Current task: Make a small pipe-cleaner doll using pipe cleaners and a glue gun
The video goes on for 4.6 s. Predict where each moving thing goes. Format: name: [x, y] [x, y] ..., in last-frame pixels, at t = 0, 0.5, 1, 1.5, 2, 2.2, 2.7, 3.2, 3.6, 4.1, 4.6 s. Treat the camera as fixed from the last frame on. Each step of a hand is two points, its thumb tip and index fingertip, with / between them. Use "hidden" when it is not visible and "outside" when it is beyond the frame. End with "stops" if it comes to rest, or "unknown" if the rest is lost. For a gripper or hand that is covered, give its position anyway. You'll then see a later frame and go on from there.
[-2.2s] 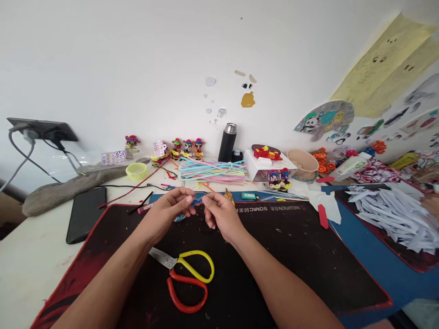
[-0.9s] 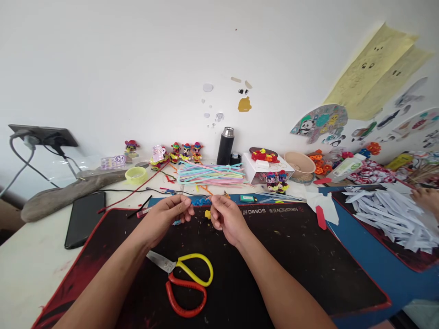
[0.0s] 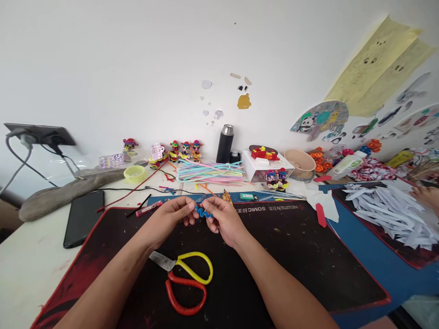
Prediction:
small twisted blue pipe cleaner: [201, 212] [197, 204] [196, 205] [197, 204] [195, 211] [192, 212] [192, 220] [188, 221] [187, 220] [189, 217] [192, 211]
left hand: [200, 204]/[196, 213] [193, 197]/[189, 206] [192, 198]/[188, 204] [194, 196]/[194, 208] [202, 205]/[199, 214] [198, 204]/[194, 212] [199, 212]/[191, 220] [198, 212]/[191, 220] [197, 213]/[192, 219] [197, 205]/[191, 219] [195, 217]/[195, 207]
right hand: [203, 201]/[203, 207] [207, 198]/[202, 203] [204, 201]/[205, 210] [203, 204]/[204, 211] [196, 213]/[198, 216] [190, 220]/[192, 211] [184, 233]/[187, 201] [185, 231]/[185, 207] [186, 230]/[187, 206] [190, 222]/[190, 209] [193, 217]/[194, 210]

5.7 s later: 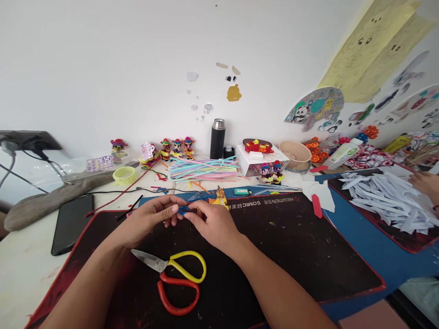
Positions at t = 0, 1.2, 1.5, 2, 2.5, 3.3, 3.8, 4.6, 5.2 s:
small twisted blue pipe cleaner: [182, 211] [181, 212] [182, 214] [181, 215] [182, 213] [187, 220] [189, 220] [184, 212] [183, 214]
left hand: [182, 206]/[185, 207] [181, 207]/[181, 204] [183, 209]/[182, 206] [184, 211]/[184, 209] [182, 209]/[183, 208] [187, 215]/[187, 214] [190, 215]/[189, 214] [185, 208]/[185, 204] [186, 209]/[186, 206]
right hand: [185, 215]/[186, 210] [185, 214]/[184, 207] [181, 219]/[181, 216] [184, 218]/[179, 222] [187, 212]/[184, 211] [193, 210]/[191, 213] [194, 211]/[193, 215] [188, 214]/[186, 216] [186, 216]/[185, 220]

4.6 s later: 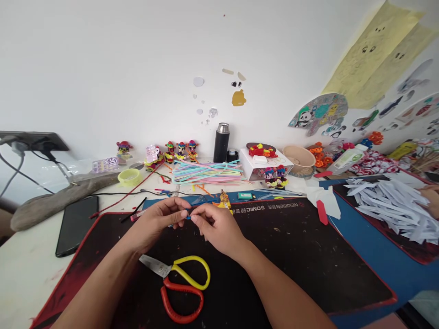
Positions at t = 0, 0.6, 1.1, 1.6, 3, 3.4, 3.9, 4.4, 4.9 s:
left hand: [190, 211]/[189, 208] [192, 213]/[191, 210] [190, 211]/[189, 208] [182, 199]/[190, 200] [187, 211]/[186, 208] [189, 211]/[187, 208] [190, 212]/[189, 209] [187, 205]/[191, 205] [195, 220]/[191, 213]
right hand: [193, 217]/[191, 219] [191, 220]/[190, 224] [190, 220]/[189, 222] [193, 213]/[194, 218] [195, 208]/[196, 210] [197, 205]/[193, 207] [194, 208]/[196, 213] [194, 211]/[196, 214] [192, 214]/[195, 217]

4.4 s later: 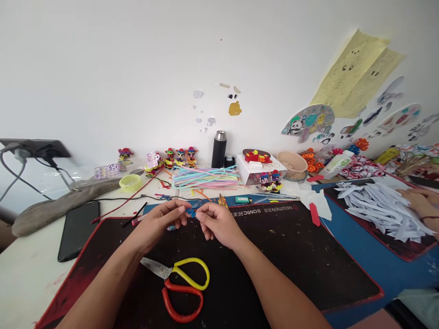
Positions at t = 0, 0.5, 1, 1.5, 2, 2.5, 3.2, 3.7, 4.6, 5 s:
left hand: [188, 207]/[191, 209] [195, 222]/[191, 216] [197, 222]/[193, 217] [198, 221]/[193, 219] [199, 222]/[193, 222] [195, 217]/[189, 218] stops

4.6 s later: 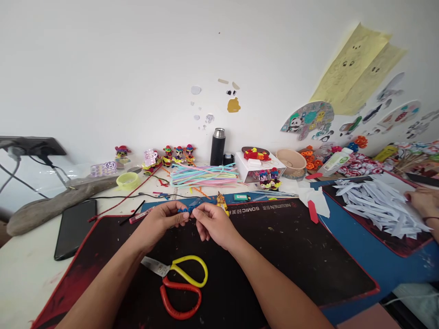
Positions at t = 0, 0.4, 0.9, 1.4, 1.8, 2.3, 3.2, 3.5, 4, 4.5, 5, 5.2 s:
left hand: [193, 214]/[188, 214] [193, 216]/[188, 217] [193, 215]/[188, 216] [194, 216]/[188, 217] [190, 211]/[184, 212] [193, 215]/[188, 216] [186, 209]/[186, 209] [187, 209]/[186, 208] stops
right hand: [191, 208]/[194, 217] [189, 210]/[194, 219] [192, 207]/[195, 217] [193, 206]/[195, 216] [196, 204]/[196, 213] [193, 206]/[195, 214] [198, 202]/[199, 211] [195, 204]/[195, 213] [196, 203]/[196, 213] [197, 202]/[196, 212] [196, 203]/[193, 212] [195, 204]/[193, 213]

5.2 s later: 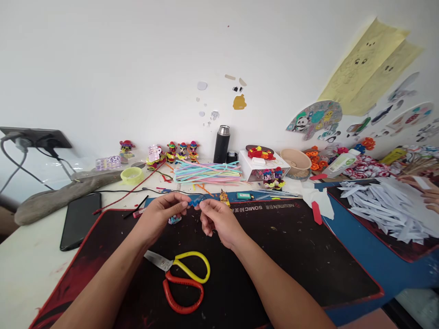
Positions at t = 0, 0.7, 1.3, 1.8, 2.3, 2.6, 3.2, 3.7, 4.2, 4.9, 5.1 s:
left hand: [192, 203]/[190, 201] [199, 208]/[194, 209] [197, 208]/[194, 210] [197, 210]/[194, 211] [198, 210]/[194, 212] [197, 210]/[194, 211] [198, 208]/[192, 209] [198, 210]/[194, 211] [197, 206]/[192, 209] stops

